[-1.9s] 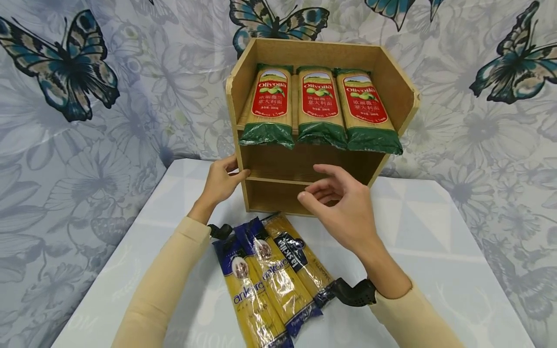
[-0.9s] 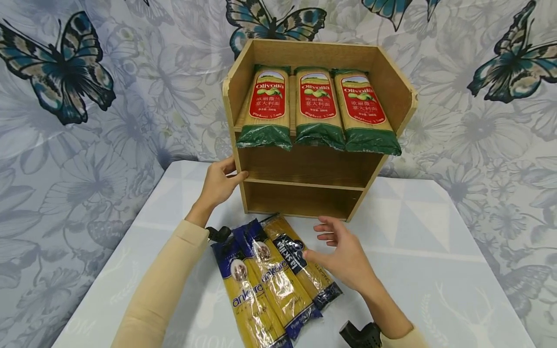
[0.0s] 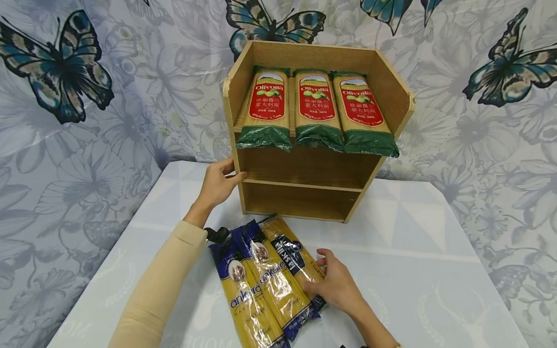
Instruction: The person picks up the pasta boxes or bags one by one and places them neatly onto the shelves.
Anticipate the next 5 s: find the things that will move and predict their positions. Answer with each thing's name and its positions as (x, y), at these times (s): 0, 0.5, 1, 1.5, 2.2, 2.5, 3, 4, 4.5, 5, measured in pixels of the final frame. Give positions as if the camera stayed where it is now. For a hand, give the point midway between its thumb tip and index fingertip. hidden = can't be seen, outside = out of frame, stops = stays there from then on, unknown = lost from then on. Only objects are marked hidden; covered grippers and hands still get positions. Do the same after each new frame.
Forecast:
La Sicilia spaghetti bag: (296, 259) (294, 258) (294, 259) (306, 265) (326, 264) (334, 255) (350, 232) (348, 192) (349, 189) (348, 184)
right hand: (309, 270) (310, 287) (312, 284) (324, 285) (343, 293) (348, 285) (358, 261) (361, 210) (360, 220) (361, 213)

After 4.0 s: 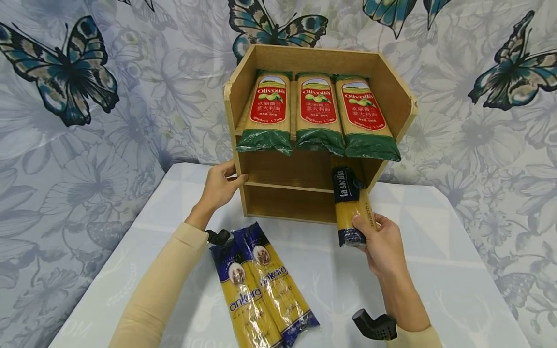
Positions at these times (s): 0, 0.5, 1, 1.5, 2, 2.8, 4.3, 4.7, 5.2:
La Sicilia spaghetti bag: (349, 195) (350, 193) (349, 188) (347, 182) (348, 183) (345, 174) stops
right hand: (362, 213) (361, 224) (362, 216) (364, 215) (359, 233) (340, 209) (331, 235) (317, 258) (301, 283)

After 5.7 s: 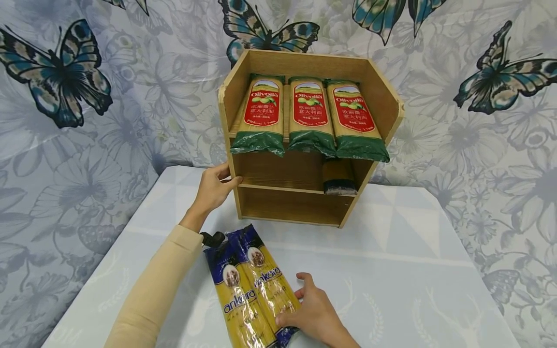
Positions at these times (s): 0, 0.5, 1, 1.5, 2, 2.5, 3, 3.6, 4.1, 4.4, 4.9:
blue and yellow Ankara spaghetti bag: (268, 283) (268, 284) (271, 285) (278, 290) (292, 275) (307, 255) (309, 233) (306, 202) (307, 196) (306, 196) (305, 182)
right hand: (286, 297) (280, 315) (278, 324) (283, 323) (296, 322) (304, 301) (300, 273) (300, 228) (310, 226) (313, 233) (312, 209)

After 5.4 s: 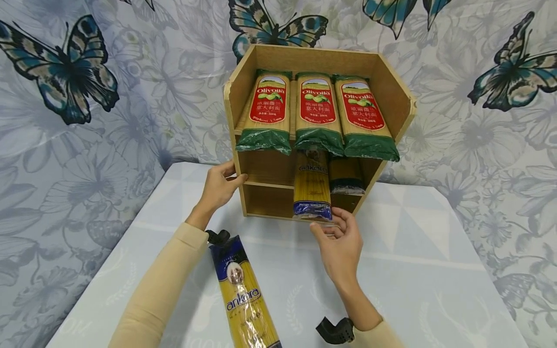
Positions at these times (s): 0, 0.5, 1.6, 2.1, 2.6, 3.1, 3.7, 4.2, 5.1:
right hand: (321, 216) (299, 233) (300, 200) (300, 209) (278, 250) (261, 283) (245, 304) (246, 312) (249, 323)

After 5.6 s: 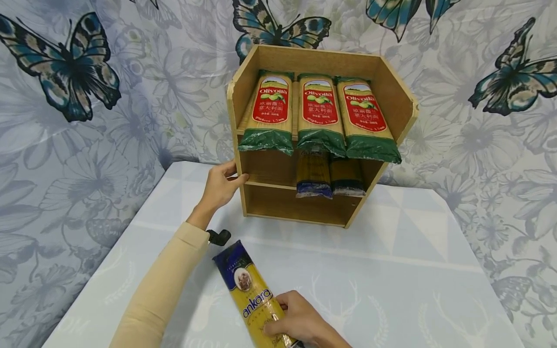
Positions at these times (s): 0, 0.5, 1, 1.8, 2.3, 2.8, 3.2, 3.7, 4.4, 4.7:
blue and yellow Ankara spaghetti bag: (259, 305) (269, 305) (278, 289) (281, 245) (275, 221) (278, 194) (279, 193) (276, 190) (278, 178) (279, 177)
right hand: (261, 328) (273, 323) (281, 308) (280, 261) (275, 237) (283, 206) (286, 227) (279, 229) (281, 214) (269, 233)

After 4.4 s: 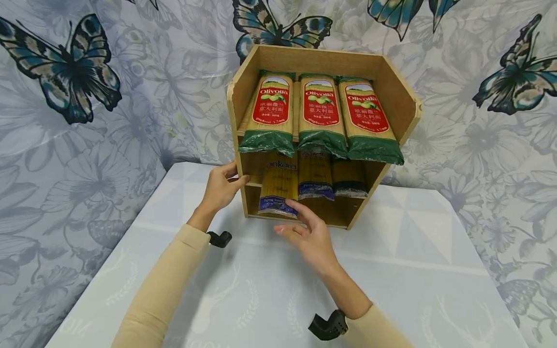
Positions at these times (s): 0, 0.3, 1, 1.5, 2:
right hand: (282, 215) (270, 235) (266, 212) (269, 207) (277, 211)

